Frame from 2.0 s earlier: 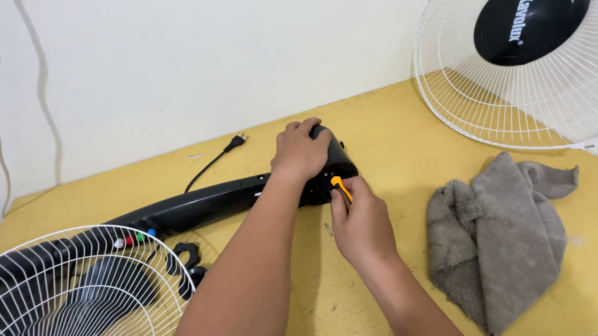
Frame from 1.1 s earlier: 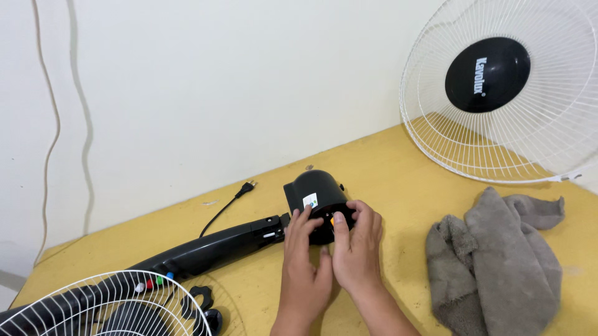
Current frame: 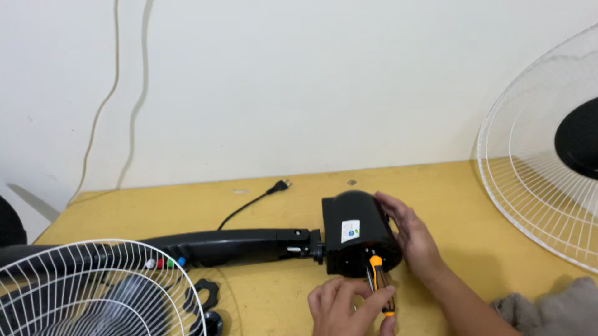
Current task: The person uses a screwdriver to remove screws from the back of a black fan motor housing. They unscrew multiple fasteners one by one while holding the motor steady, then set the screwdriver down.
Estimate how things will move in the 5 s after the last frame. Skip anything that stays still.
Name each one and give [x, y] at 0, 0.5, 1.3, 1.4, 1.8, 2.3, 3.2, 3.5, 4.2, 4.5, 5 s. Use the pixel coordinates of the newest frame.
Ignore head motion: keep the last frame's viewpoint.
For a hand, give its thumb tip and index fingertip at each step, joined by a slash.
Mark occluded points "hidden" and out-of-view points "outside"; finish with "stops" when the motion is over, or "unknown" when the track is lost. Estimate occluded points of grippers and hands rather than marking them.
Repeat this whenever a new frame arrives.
left hand: [384, 319]/[387, 290] [379, 315]/[384, 292] [387, 312]/[369, 290] [386, 314]/[365, 294] [388, 313]/[363, 278] [397, 308]/[359, 270] [397, 311]/[363, 275] [395, 308]/[366, 279] [392, 306]/[369, 282] [391, 304]/[367, 281] [394, 307]/[370, 283]
right hand: [408, 206]/[378, 195] [386, 215]/[377, 219] [384, 302]/[373, 276] [386, 295]/[374, 273] [385, 304]/[371, 278] [380, 308]/[378, 276] [388, 312]/[377, 286] [384, 311]/[372, 290] [382, 306]/[372, 283] [383, 308]/[373, 285] [380, 310]/[380, 284]

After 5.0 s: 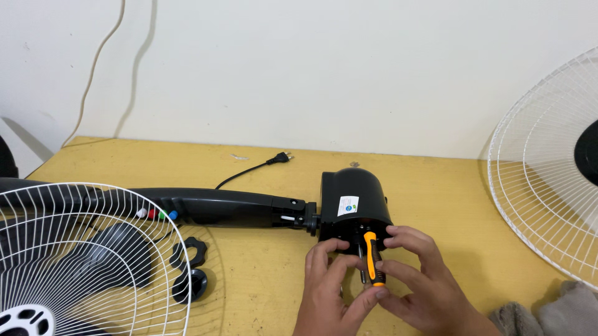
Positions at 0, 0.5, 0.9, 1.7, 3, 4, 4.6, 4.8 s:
right hand: [371, 293]/[375, 266] [376, 290]/[371, 267] [373, 292]/[376, 266] [378, 289]/[376, 265] [388, 293]/[378, 266] [376, 289]/[383, 264] [382, 291]/[379, 266] [380, 294]/[379, 262]

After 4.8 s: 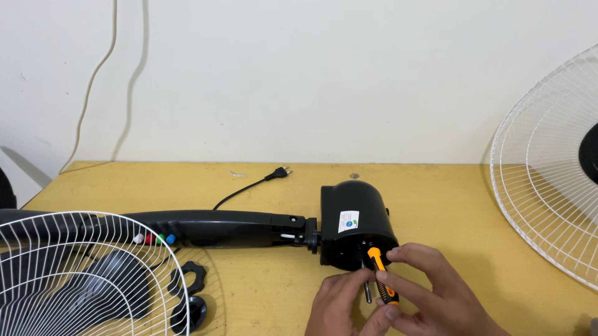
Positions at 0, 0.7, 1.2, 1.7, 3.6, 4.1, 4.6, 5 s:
orange and black screwdriver: [380, 270] [381, 276] [378, 281] [371, 282] [369, 286] [372, 283] stops
left hand: [394, 312]/[368, 273] [390, 314]/[370, 278] [372, 300]/[366, 283] [364, 294]/[361, 285] [371, 295]/[368, 293] unknown
right hand: [383, 308]/[380, 275] [383, 312]/[383, 284] [391, 305]/[380, 288] [375, 294]/[374, 282] [389, 296]/[386, 275] [386, 293]/[384, 283] [391, 295]/[385, 274] [383, 298]/[383, 282]

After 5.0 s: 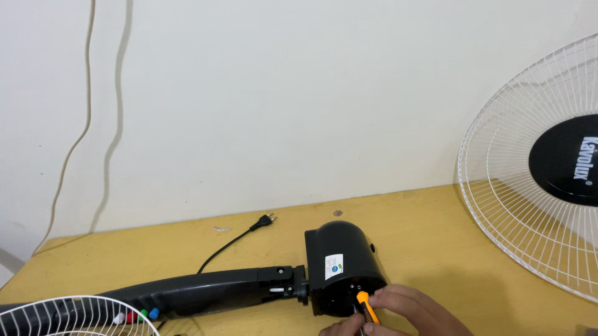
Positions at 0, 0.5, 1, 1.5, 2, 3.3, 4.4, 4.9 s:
left hand: [367, 327]/[363, 322] [363, 334]/[357, 309] outside/[360, 310] outside/[360, 311] outside/[358, 309] outside/[364, 312] outside/[361, 310] outside/[362, 310]
right hand: [374, 331]/[371, 315] outside/[363, 326] outside/[369, 324] outside/[368, 323] outside/[368, 327] outside/[365, 326] outside/[366, 323] outside/[373, 324]

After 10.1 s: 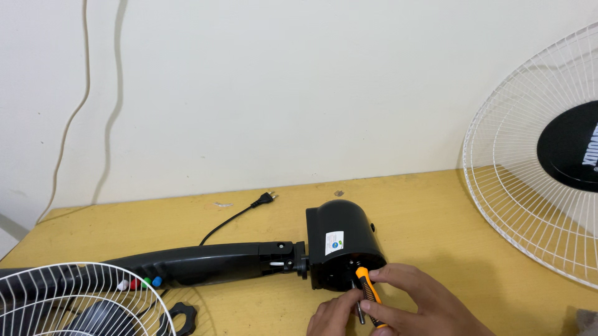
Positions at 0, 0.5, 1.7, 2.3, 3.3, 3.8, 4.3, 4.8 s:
left hand: [375, 324]/[358, 290] [381, 328]/[359, 291] [383, 325]/[361, 292] [381, 327]/[358, 291] [382, 330]/[359, 294] outside/[360, 294] outside/[360, 299] [372, 334]/[358, 295]
right hand: [376, 332]/[368, 304] [375, 333]/[370, 305] [373, 334]/[364, 305] [372, 333]/[366, 305] [374, 331]/[374, 312] [360, 313]/[378, 296] [353, 315]/[373, 319] [351, 313]/[372, 321]

